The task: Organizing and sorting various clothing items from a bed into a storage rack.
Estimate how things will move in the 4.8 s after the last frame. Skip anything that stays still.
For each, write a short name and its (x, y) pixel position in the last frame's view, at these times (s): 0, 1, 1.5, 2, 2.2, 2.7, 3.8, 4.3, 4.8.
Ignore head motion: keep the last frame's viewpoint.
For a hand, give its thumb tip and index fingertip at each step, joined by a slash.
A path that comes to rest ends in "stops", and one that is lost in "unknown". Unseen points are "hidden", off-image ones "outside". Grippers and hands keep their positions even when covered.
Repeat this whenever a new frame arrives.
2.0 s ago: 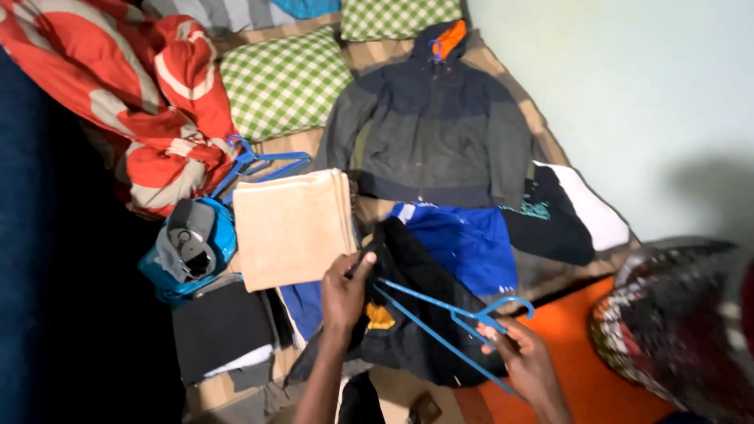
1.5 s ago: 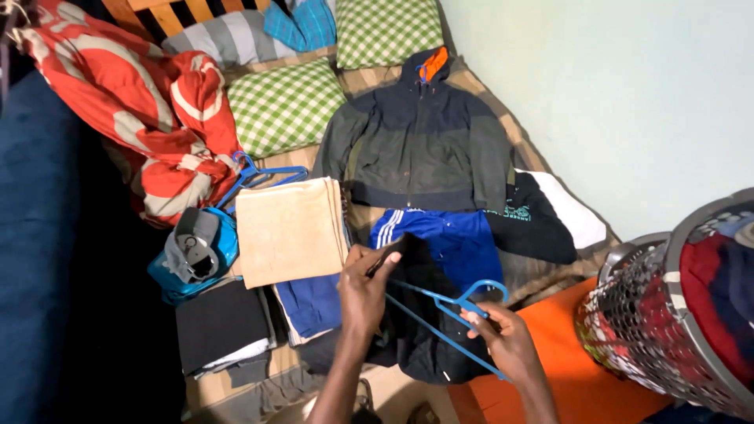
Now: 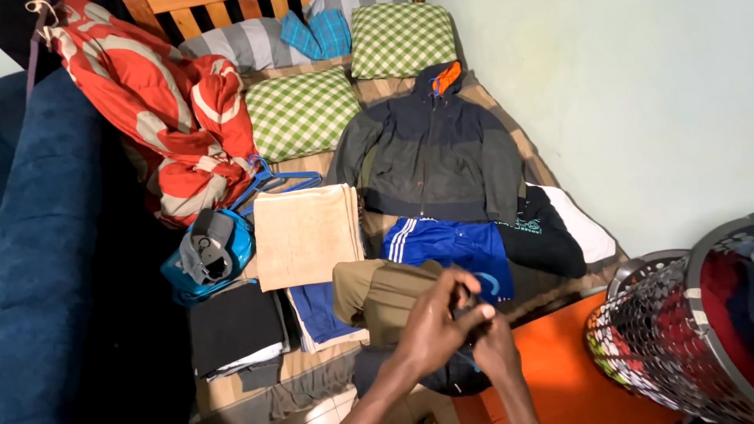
olive bomber jacket: (395, 312) (415, 335) (391, 350) (421, 328) (419, 325) (426, 334) (489, 357) (516, 365) (507, 301)
light blue plastic hanger: (485, 290) (435, 351) (414, 339) (432, 286) (440, 286) (442, 304) (518, 330) (531, 303) (525, 283)
left hand: (489, 313)/(473, 281) (383, 316)/(391, 305) (360, 319)/(363, 306) (379, 302)/(387, 287) (401, 295)/(406, 282) (405, 302)/(411, 289) (460, 327)/(479, 303) (448, 323)/(444, 307) (447, 276)/(447, 263)
right hand: (470, 316)/(460, 308) (502, 322)/(502, 310) (482, 312)/(486, 305) (510, 297)/(510, 277) (486, 313)/(492, 293) (495, 331)/(515, 303) (587, 355)/(586, 329) (615, 331)/(633, 310) (584, 278)/(592, 258)

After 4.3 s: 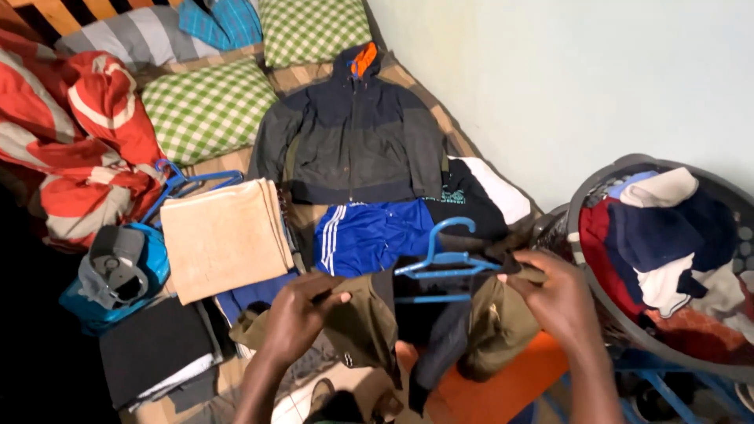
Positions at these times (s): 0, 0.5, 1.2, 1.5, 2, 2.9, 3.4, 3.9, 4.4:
olive bomber jacket: (418, 327) (416, 268) (386, 179) (391, 201) (401, 219) (399, 240) (401, 246) (392, 225) (394, 222)
light blue plastic hanger: (445, 265) (443, 247) (387, 144) (385, 151) stops
left hand: (349, 300)/(347, 285) (355, 254)/(356, 240) (359, 154)/(350, 142) (392, 219)/(373, 208) (407, 243)/(393, 223) (398, 310)/(407, 288) (414, 353)/(410, 351) (394, 297)/(391, 307) (397, 287)/(393, 299)
right hand: (503, 278)/(518, 255) (485, 232)/(490, 213) (409, 143)/(413, 136) (397, 219)/(408, 203) (419, 254)/(417, 237) (452, 294)/(459, 294) (439, 325)/(436, 328) (407, 311)/(414, 306) (413, 294)/(415, 287)

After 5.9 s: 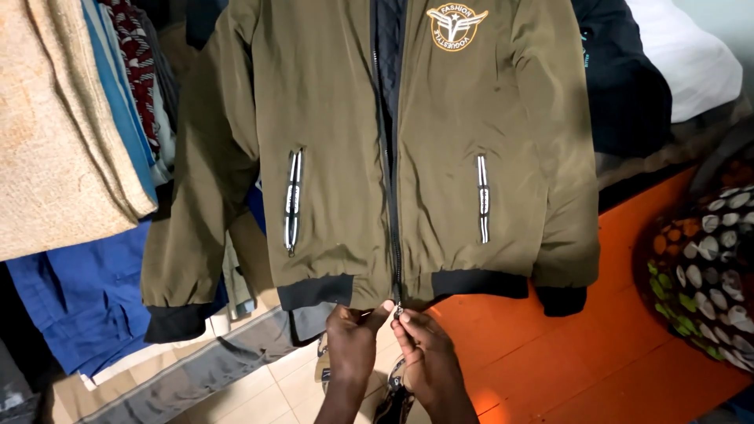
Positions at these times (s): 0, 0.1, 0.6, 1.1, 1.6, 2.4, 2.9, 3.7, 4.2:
left hand: (389, 304)/(385, 303) (390, 306)/(378, 319) (387, 305)/(371, 321) (387, 303)/(377, 318) (386, 310)/(382, 315) (387, 306)/(382, 320) (387, 309)/(383, 324) (372, 297)/(380, 316) (390, 272)/(391, 301)
right hand: (410, 320)/(402, 314) (412, 318)/(405, 312) (409, 315)/(409, 312) (405, 312)/(405, 308) (408, 312)/(407, 307) (401, 300)/(400, 295) (390, 294)/(391, 290) (396, 291)/(390, 289) (408, 298)/(402, 289)

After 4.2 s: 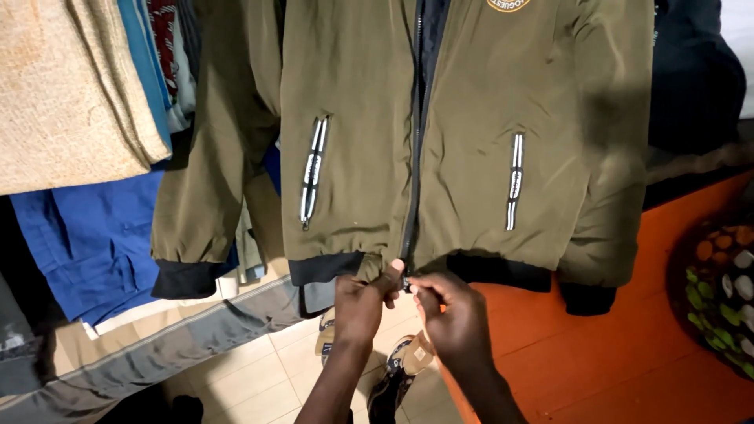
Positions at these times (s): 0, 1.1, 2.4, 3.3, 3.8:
left hand: (401, 264)/(398, 293) (419, 282)/(413, 299) (405, 263)/(401, 290) (401, 267)/(399, 279) (406, 273)/(404, 284)
right hand: (417, 292)/(411, 282) (426, 310)/(427, 299) (437, 279)/(436, 268) (415, 295)/(419, 283) (417, 292)/(420, 276)

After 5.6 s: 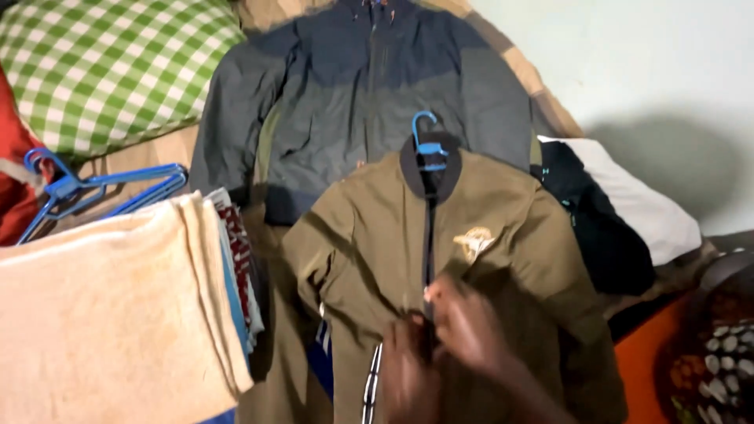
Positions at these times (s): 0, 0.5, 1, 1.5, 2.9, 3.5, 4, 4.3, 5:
olive bomber jacket: (430, 306) (437, 265) (448, 251) (442, 248) hidden hidden hidden hidden hidden
light blue plastic hanger: (429, 148) (429, 148) (429, 148) (429, 148) outside hidden hidden hidden hidden
left hand: (446, 348)/(419, 327) (435, 320)/(430, 314) unknown
right hand: (442, 304)/(436, 289) (431, 280)/(436, 262) (465, 263)/(464, 264) (454, 194)/(464, 167) unknown

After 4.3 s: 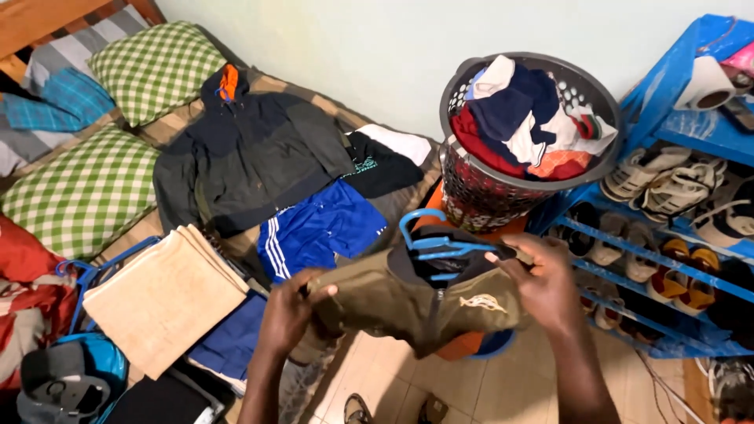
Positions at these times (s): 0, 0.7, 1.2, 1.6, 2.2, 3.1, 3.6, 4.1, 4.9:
olive bomber jacket: (418, 304) (404, 319) (383, 319) (375, 318) (467, 373) outside outside outside outside
light blue plastic hanger: (438, 246) (398, 268) (368, 271) (373, 269) (461, 331) outside outside outside outside
left hand: (336, 294)/(333, 273) (375, 275)/(370, 269) (348, 276)/(344, 265) (355, 278)/(352, 267) (407, 338)/(403, 315) outside/(702, 406) outside outside outside
right hand: (491, 261)/(496, 244) (453, 289)/(463, 267) (494, 310)/(495, 303) (485, 305)/(489, 285) (568, 399)/(570, 385) outside outside outside outside

